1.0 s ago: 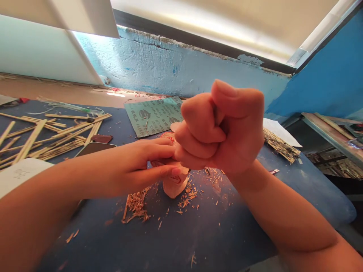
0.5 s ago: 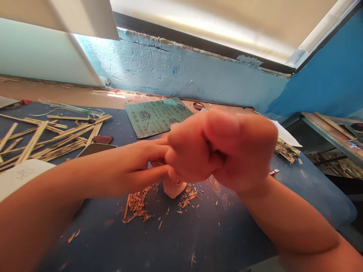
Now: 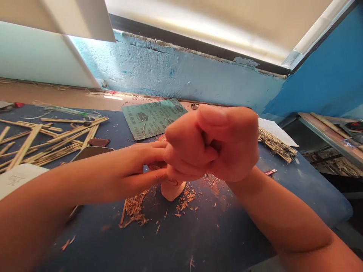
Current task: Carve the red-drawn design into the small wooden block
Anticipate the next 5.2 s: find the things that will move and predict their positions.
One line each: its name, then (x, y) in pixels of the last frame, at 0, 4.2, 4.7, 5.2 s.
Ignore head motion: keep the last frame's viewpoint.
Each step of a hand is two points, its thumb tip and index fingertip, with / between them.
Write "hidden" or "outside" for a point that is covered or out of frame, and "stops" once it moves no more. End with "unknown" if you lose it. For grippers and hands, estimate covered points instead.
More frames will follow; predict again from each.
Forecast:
left hand: (177, 173)/(182, 184) (177, 170)/(178, 179) (178, 171)/(180, 182) (177, 166)/(177, 175)
right hand: (164, 113)/(217, 142) (178, 115)/(205, 148) (172, 113)/(200, 147) (168, 124)/(202, 159)

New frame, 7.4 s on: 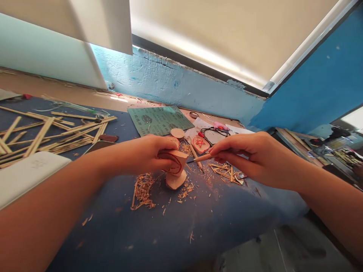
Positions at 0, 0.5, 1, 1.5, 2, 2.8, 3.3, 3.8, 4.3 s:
wooden-handled carving chisel: (208, 156) (203, 159) (202, 158) (201, 156) (200, 156) (196, 161) stops
right hand: (219, 157)/(209, 158) (219, 164)/(203, 164) (214, 160)/(203, 163) (209, 156)/(199, 161) (209, 156)/(202, 164) (214, 158)/(194, 167) unknown

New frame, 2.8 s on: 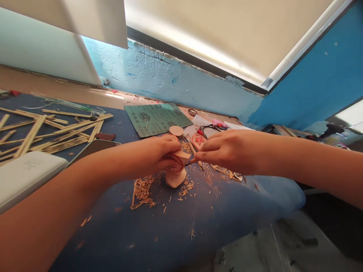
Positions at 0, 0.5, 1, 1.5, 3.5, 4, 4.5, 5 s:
small wooden block with red design: (178, 160) (176, 160) (177, 161) (176, 161) (169, 158) (173, 153) (173, 162) (178, 164)
wooden-handled carving chisel: (196, 159) (196, 160) (196, 161) (197, 161) (206, 177) (215, 139) (203, 141) (202, 136)
left hand: (179, 164)/(174, 164) (180, 165)/(174, 164) (180, 164)/(175, 164) (178, 163)/(175, 164) (170, 167)/(183, 162) (181, 166)/(192, 158) (174, 178)/(189, 153) (182, 180)/(187, 147)

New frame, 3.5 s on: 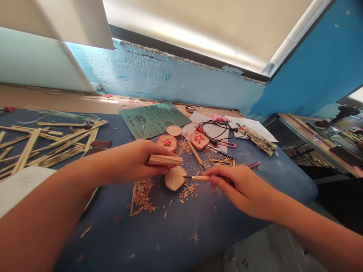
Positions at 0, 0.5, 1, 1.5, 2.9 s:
small wooden block with red design: (166, 161) (169, 157) (171, 166) (176, 167) (178, 172)
wooden-handled carving chisel: (206, 178) (211, 138) (200, 141) (199, 135) (203, 141)
left hand: (167, 171)/(181, 164) (177, 169)/(190, 159) (172, 183)/(188, 154) (181, 183)/(185, 147) (180, 142)/(180, 161)
right hand: (214, 179)/(204, 182) (211, 129)/(218, 125) (202, 111)/(196, 115) (196, 118)/(196, 115) (206, 118)/(198, 142)

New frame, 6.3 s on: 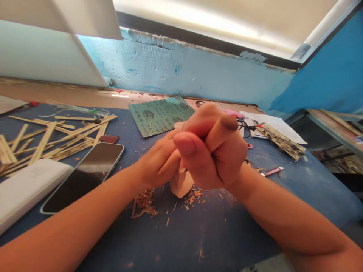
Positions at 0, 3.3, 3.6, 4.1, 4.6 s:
wooden-handled carving chisel: (216, 138) (195, 151) (220, 139) (213, 139) (215, 145)
right hand: (170, 126)/(202, 161) (178, 151)/(186, 165) (201, 138)/(194, 152) (192, 139)/(190, 155) (196, 143)/(194, 159)

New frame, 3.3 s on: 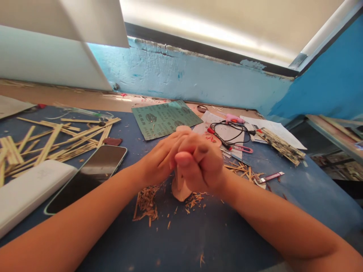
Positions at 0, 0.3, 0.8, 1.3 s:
wooden-handled carving chisel: (199, 154) (224, 144) (217, 143) (218, 150)
right hand: (183, 154)/(190, 167) (207, 143)/(199, 155) (197, 143)/(194, 158) (201, 147)/(198, 162)

